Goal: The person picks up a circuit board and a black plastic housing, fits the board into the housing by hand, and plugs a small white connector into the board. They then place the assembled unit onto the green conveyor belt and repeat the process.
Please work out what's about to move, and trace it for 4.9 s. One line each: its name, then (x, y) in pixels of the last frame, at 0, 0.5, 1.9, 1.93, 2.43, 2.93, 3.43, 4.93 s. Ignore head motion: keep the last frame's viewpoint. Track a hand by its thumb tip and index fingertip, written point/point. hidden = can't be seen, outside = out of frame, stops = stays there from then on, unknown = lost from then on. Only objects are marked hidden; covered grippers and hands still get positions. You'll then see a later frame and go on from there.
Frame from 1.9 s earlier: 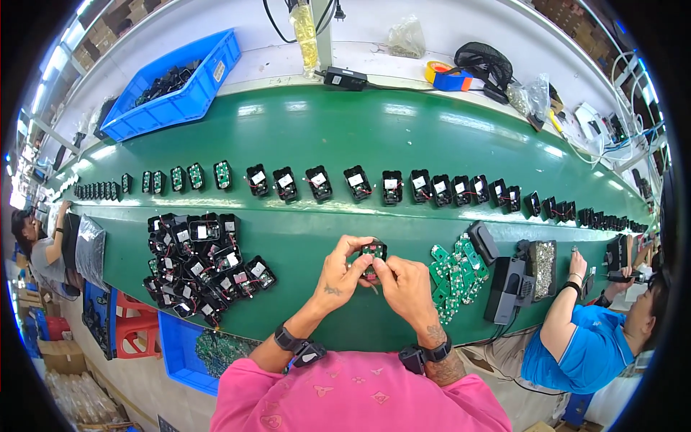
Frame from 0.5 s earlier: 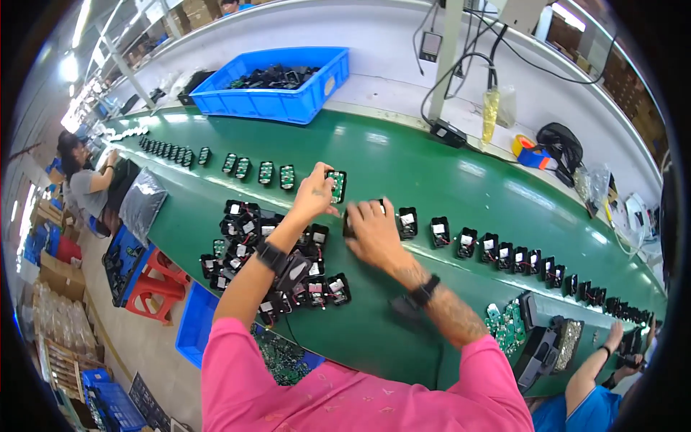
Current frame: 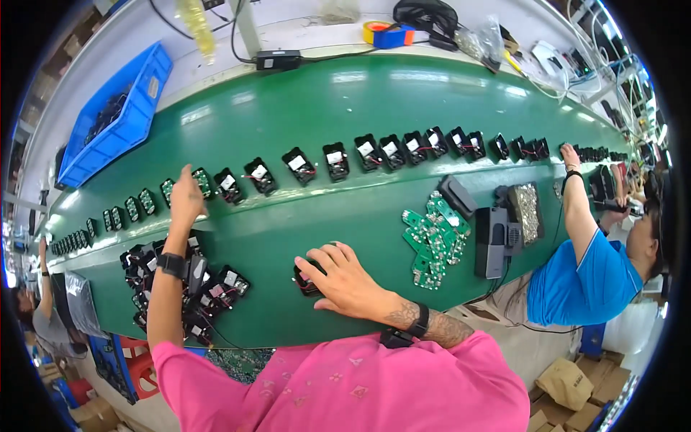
black plastic housing: (309, 278) (312, 278) (348, 251) (347, 252) (351, 252) (359, 251) (361, 241) (352, 241)
green circuit board: hidden hidden (387, 243) (383, 242) (359, 253) (359, 254) (361, 242) (353, 242)
left hand: (193, 184)/(191, 167) (320, 297)/(304, 248) (353, 255)/(357, 252) (352, 255)/(357, 251) (354, 260)/(358, 242) (362, 261)/(357, 228) (363, 250)/(357, 221) (347, 248)/(341, 220)
right hand: (320, 300)/(303, 264) (422, 209)/(426, 204) (396, 236)/(385, 241) (393, 237)/(383, 241) (371, 252)/(364, 246) (376, 251)/(376, 235) (374, 250)/(375, 247) (367, 246)/(371, 244)

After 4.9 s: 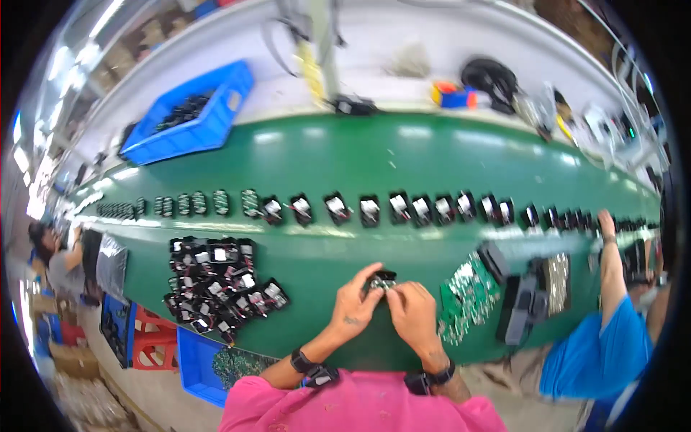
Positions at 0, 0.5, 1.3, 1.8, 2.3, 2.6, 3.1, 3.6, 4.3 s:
black plastic housing: (380, 284) (376, 266) (376, 273) (361, 275) (361, 281) (355, 280) (274, 277) (221, 228) (273, 201)
green circuit board: (380, 285) (378, 267) (377, 274) (361, 273) (362, 277) (355, 276) (274, 274) (222, 228) (274, 200)
black plastic housing: (272, 210) (272, 210) (272, 210) (272, 210) (272, 210) (272, 210) (272, 210) (265, 210) (280, 265)
black plastic housing: (301, 210) (301, 210) (301, 210) (301, 210) (301, 210) (301, 210) (301, 210) (302, 230) (304, 263)
left hand: (374, 290)/(374, 264) (379, 280)/(375, 249) (369, 275)/(367, 250) (353, 283)/(350, 259) (356, 277)/(353, 267) (351, 277)/(347, 267) (267, 275)/(262, 264) (209, 220)/(213, 210) (270, 192)/(264, 182)
right hand: (392, 291)/(396, 290) (388, 270)/(390, 275) (378, 273)/(381, 285) (369, 274)/(379, 281) (366, 278)/(366, 259) (359, 276)/(358, 261) (278, 270)/(274, 252) (262, 228)/(263, 194) (278, 287)/(279, 249)

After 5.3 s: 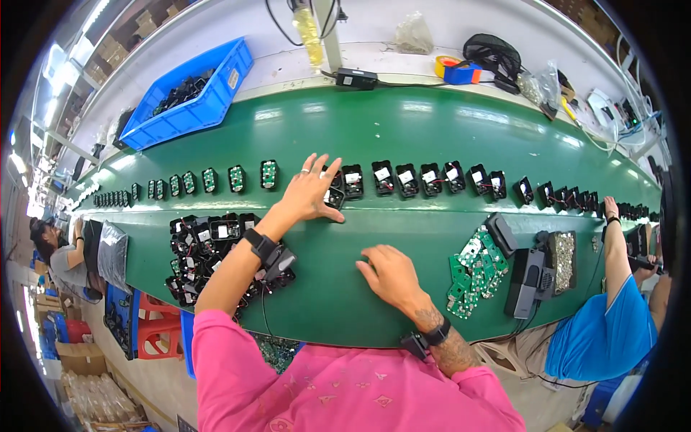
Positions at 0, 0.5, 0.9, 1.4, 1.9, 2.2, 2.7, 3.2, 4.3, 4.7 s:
black plastic housing: (334, 192) (317, 182) (321, 180) (316, 185) (153, 246) hidden hidden hidden hidden hidden
black plastic housing: (352, 181) (352, 181) (352, 181) (352, 181) (352, 181) (352, 181) (352, 181) (332, 177) (377, 258) (389, 270)
green circuit board: hidden hidden hidden hidden hidden hidden hidden hidden (418, 256) (396, 278)
left hand: (337, 216)/(334, 161) (333, 189)/(306, 166) (341, 187)/(308, 166) (320, 196)/(307, 174) (163, 243)/(147, 224) (175, 244)/(166, 239) (158, 238)/(153, 231) (338, 202)/(333, 157) (387, 263)/(392, 263) (396, 283)/(398, 275)
right hand: (361, 265)/(366, 257) (395, 285)/(397, 284) (396, 284)/(399, 283) (396, 283)/(400, 283) (401, 283)/(405, 285) (406, 283)/(409, 285) (402, 285)/(405, 286) (405, 294)/(410, 292) (422, 264)/(429, 238) (406, 273)/(409, 269)

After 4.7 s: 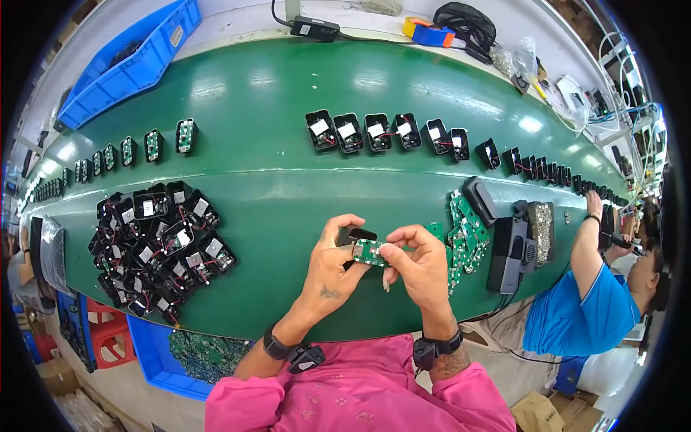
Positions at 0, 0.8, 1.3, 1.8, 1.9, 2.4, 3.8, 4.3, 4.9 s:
black plastic housing: (360, 244) (372, 247) (365, 232) (370, 235) (371, 235) (376, 239) (361, 244) (366, 237) (361, 240)
left hand: (371, 259)/(373, 250) (367, 254)/(369, 219) (359, 251)/(350, 208) (363, 256)/(356, 213) (363, 257)/(358, 214) (368, 261)/(368, 226) (347, 254)/(351, 220) (345, 248)/(346, 204) (354, 243)/(355, 219)
right hand: (384, 247)/(386, 241) (377, 251)/(374, 237) (384, 253)/(386, 253) (382, 265)/(385, 265) (382, 265)/(385, 266) (383, 265)/(386, 269) (364, 248)/(375, 256) (365, 257)/(369, 264) (371, 249)/(384, 263)

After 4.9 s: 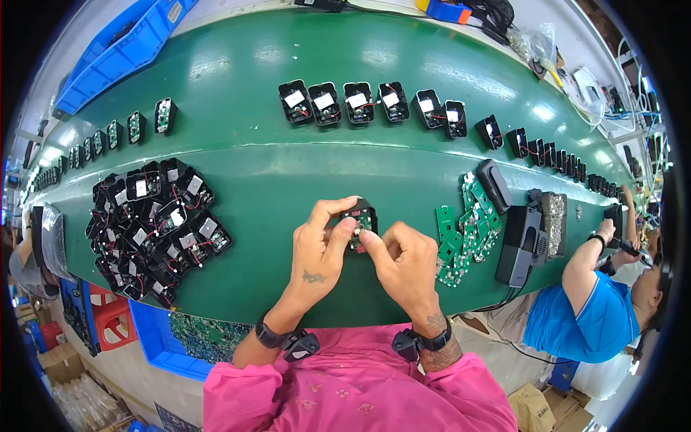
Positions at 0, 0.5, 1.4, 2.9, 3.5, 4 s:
black plastic housing: (360, 224) (344, 224) (227, 101) stops
green circuit board: (357, 229) (344, 224) (228, 100) stops
black plastic housing: (295, 103) (295, 103) (295, 103) (347, 218) (344, 219) (361, 214)
left hand: (353, 225)/(356, 199) (342, 211)/(345, 196) (219, 95)/(216, 81) (354, 241)/(357, 223) (353, 239)/(360, 223) (361, 239)/(343, 183)
right hand: (372, 232)/(386, 247) (363, 217)/(358, 185) (392, 216)/(402, 195) (361, 231)/(356, 221) (369, 224)/(365, 216) (368, 223)/(369, 210)

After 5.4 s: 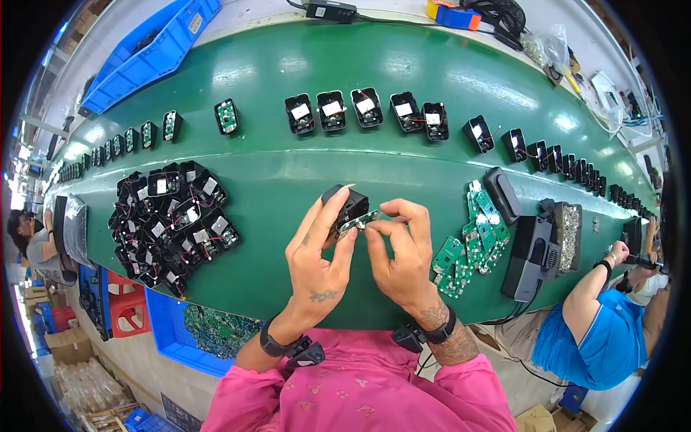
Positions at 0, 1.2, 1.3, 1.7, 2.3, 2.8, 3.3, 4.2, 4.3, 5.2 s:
black plastic housing: (345, 206) (341, 211) (342, 212) (349, 217) (342, 219) (342, 219) (349, 222) (342, 209) (349, 211) (358, 227)
green circuit board: (357, 222) (351, 227) (352, 228) (355, 227) (358, 225) (354, 231) (358, 232) (346, 219) (352, 222) (345, 235)
left hand: (351, 230)/(338, 188) (347, 235)/(340, 197) (347, 235)/(341, 200) (351, 239)/(362, 211) (348, 240)/(354, 214) (348, 240)/(344, 207) (348, 244)/(358, 210) (342, 230)/(332, 191) (345, 233)/(337, 191) (335, 237)/(338, 194)
right hand: (370, 231)/(373, 226) (364, 236)/(366, 231) (363, 237)/(365, 231) (364, 238)/(367, 232) (362, 243)/(367, 238) (361, 244)/(362, 237) (362, 247)/(361, 239) (371, 216)/(373, 211) (369, 218)/(369, 215) (349, 229)/(358, 244)

